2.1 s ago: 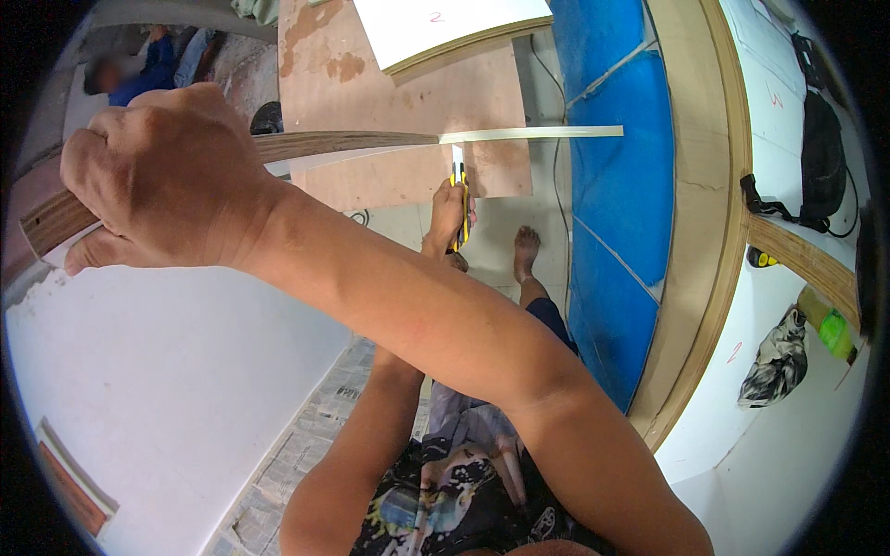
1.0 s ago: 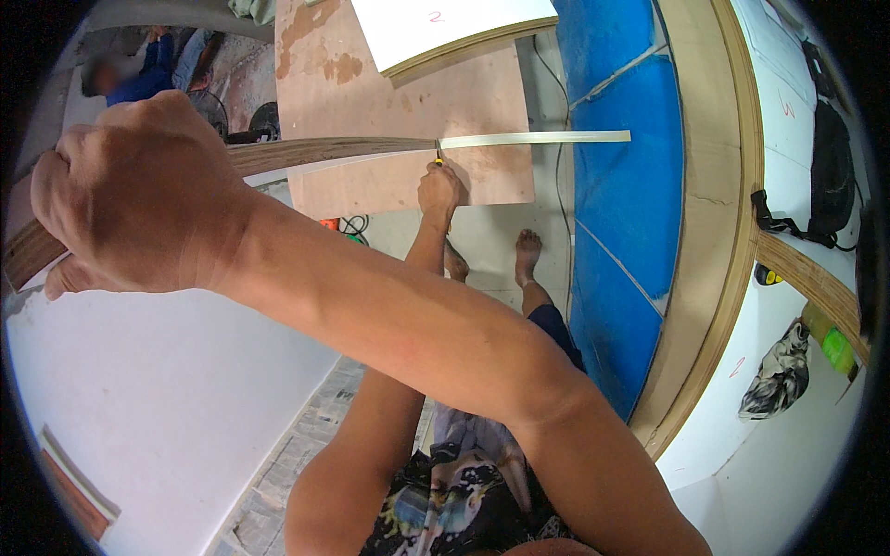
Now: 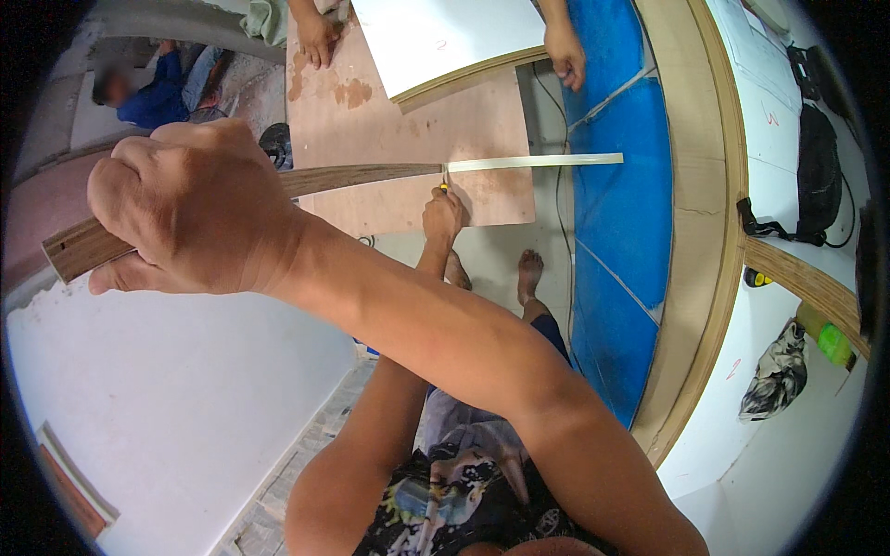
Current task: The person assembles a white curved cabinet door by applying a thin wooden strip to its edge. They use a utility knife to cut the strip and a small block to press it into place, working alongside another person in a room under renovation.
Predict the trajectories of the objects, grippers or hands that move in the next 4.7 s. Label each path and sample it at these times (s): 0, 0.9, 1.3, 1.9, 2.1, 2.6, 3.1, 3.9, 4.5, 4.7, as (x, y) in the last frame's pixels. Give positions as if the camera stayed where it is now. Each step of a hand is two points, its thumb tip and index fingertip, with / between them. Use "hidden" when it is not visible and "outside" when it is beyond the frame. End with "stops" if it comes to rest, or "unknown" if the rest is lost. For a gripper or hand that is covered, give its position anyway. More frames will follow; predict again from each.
white laminated cabinet door panel: (320, 179) (315, 172) (135, 183) (233, 238) (259, 241) (248, 152) (319, 161) (193, 140) (160, 174) (168, 139)
yellow utility knife: (448, 197) (447, 198) (387, 167) (308, 130) (262, 135) hidden hidden hidden hidden hidden
cream edge-banding strip: (537, 161) (549, 156) (313, 142) (262, 141) (324, 149) (457, 151) (527, 201) (513, 150) (443, 142) (483, 68)
right hand: (112, 294)/(135, 204) (115, 285)/(143, 188) (117, 244)/(167, 167) (231, 140)/(293, 138) (341, 157)/(366, 160) (396, 128)/(388, 107) (476, 194)/(456, 194) (442, 170)/(427, 174) (432, 146)/(428, 148) (431, 145)/(428, 146)

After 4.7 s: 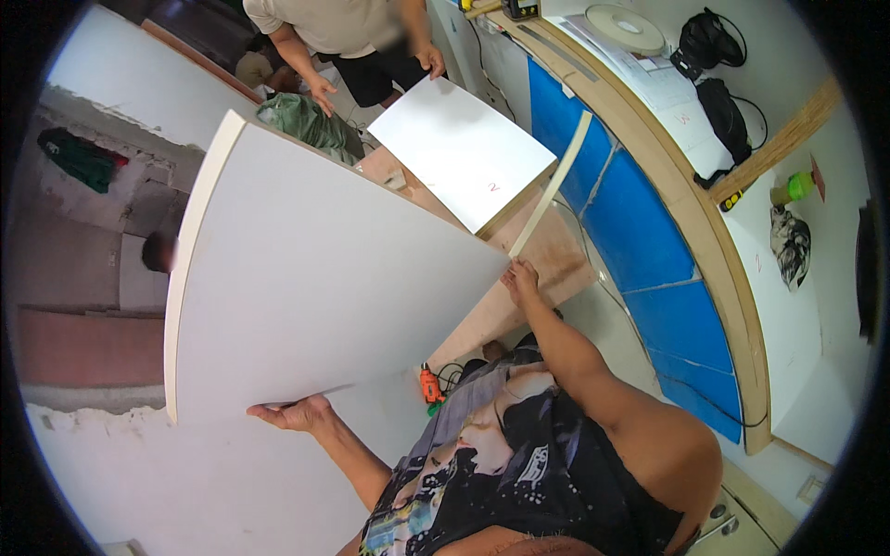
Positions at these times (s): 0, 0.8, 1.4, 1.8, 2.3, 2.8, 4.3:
white laminated cabinet door panel: (334, 271) (347, 252) (330, 240) (313, 250) (402, 222) (504, 240) (462, 245)
cream edge-banding strip: (553, 185) (521, 173) (498, 165) (486, 177) hidden hidden hidden
left hand: (248, 408)/(247, 376) (256, 417)/(250, 378) (259, 412)/(251, 369) (255, 414)/(242, 372) (297, 357)/(288, 321) (371, 271)/(384, 250) (454, 302)/(452, 305)
right hand: (515, 255)/(512, 258) (502, 247)/(501, 249) (489, 223)/(489, 225) (482, 198)/(482, 199) (534, 217)/(524, 236) (594, 247)/(579, 247) (467, 167)/(454, 111)

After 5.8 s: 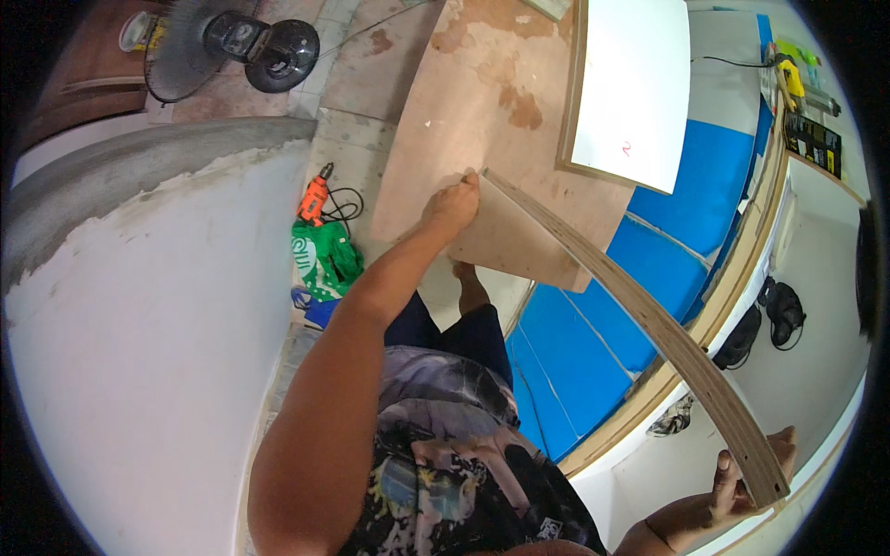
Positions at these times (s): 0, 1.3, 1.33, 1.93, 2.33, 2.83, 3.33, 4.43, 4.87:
white laminated cabinet door panel: (619, 292) (626, 294) (626, 296) (624, 300) (638, 305) (650, 325) (565, 318) (581, 319) (587, 302)
yellow utility knife: (470, 182) (472, 180) (473, 181) (469, 187) (451, 169) (485, 70) stops
left hand: (469, 191)/(465, 184) (469, 192)/(464, 187) (471, 192)/(466, 187) (465, 203)/(460, 197) (456, 179)/(453, 168) (480, 151)/(475, 137) (367, 175)/(370, 179) (382, 205)/(391, 210) (375, 199)/(378, 190)
right hand: (729, 454)/(753, 444) (745, 445)/(788, 422) (743, 448)/(787, 426) (732, 454)/(766, 433) (714, 442)/(763, 428) (711, 445)/(759, 448) (653, 538)/(738, 523) (775, 466)/(790, 470) (792, 453)/(799, 443)

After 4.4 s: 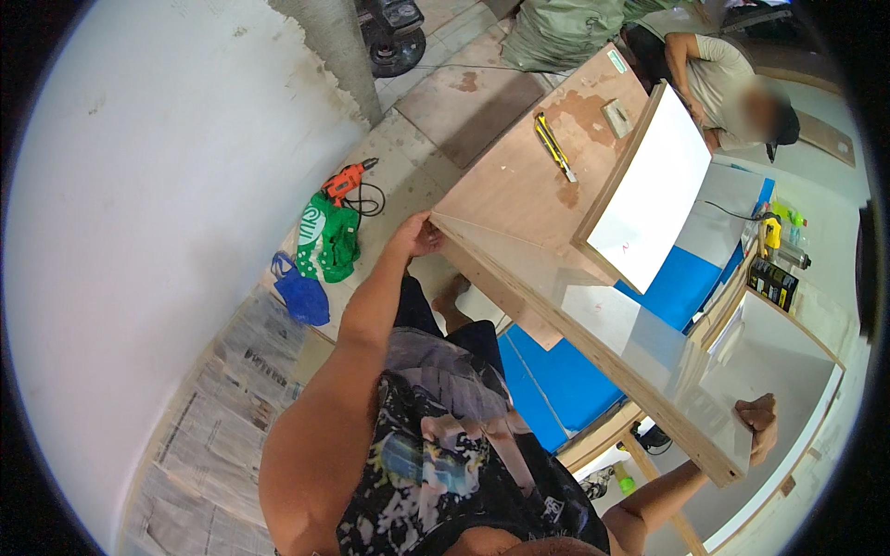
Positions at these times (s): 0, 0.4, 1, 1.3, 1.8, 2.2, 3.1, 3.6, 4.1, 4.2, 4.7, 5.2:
white laminated cabinet door panel: (598, 327) (603, 317) (608, 301) (628, 314) (617, 366) (605, 373) (601, 382) (608, 372) (622, 329) (598, 318) (551, 334) (602, 351)
left hand: (433, 211)/(439, 218) (434, 203)/(438, 197) (432, 193)/(433, 188) (401, 182)/(394, 182) (376, 191)/(363, 191) (399, 183)/(388, 181) (413, 193)/(408, 196) (462, 217)/(495, 228) (445, 172)/(452, 163) (424, 139)/(421, 134) (380, 143)/(373, 142) (400, 175)/(422, 166)
right hand: (734, 410)/(744, 420) (741, 413)/(744, 418) (736, 415)/(750, 410) (718, 414)/(749, 409) (706, 451)/(710, 452) (684, 477)/(686, 474) (685, 472)/(695, 462) (703, 445)/(710, 438) (715, 402)/(704, 395) (685, 387)/(674, 372) (622, 403)/(618, 404) (660, 460)/(659, 452)

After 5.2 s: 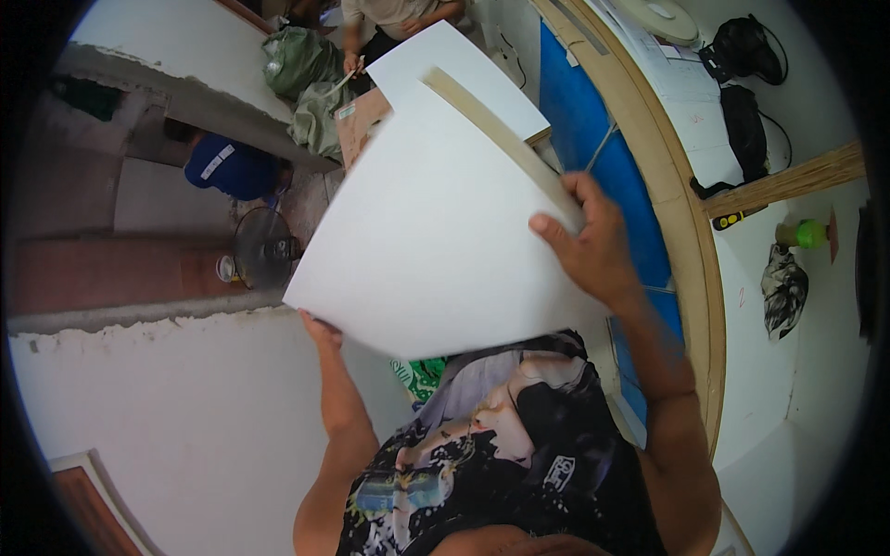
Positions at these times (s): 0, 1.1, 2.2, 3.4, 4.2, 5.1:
white laminated cabinet door panel: (445, 236) (299, 258) (392, 337) (392, 321) (377, 223) (355, 223)
left hand: (296, 312)/(314, 296) (333, 252)/(339, 249) (301, 387)/(275, 368) (263, 377)/(266, 370) (218, 256)/(222, 249) (449, 173)/(441, 176)
right hand: (531, 213)/(554, 200) (323, 249)/(320, 220) (542, 402)/(556, 363) (536, 400)/(536, 357) (463, 182)/(471, 165) (483, 177)/(477, 165)

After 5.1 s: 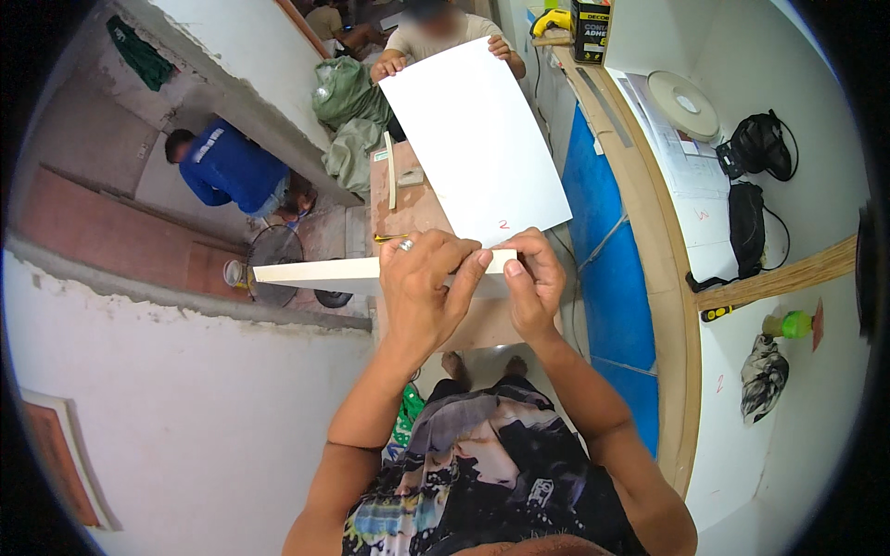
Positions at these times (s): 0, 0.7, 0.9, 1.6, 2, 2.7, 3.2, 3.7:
white laminated cabinet door panel: (396, 278) (399, 297) (397, 307) (403, 327) (403, 326) (395, 305) (428, 349) (429, 353)
left hand: (483, 255)/(475, 256) (477, 284)/(473, 290) (482, 297)/(475, 292) (490, 332)/(477, 314) (487, 332)/(488, 309) (497, 302)/(493, 298) (434, 405)/(414, 395) (434, 415)/(413, 406)
right hand: (508, 262)/(505, 250) (511, 287)/(512, 285) (509, 311)/(502, 287) (502, 336)/(506, 306) (508, 330)/(504, 310) (513, 289)/(516, 293) (489, 424)/(505, 394) (488, 426)/(500, 415)

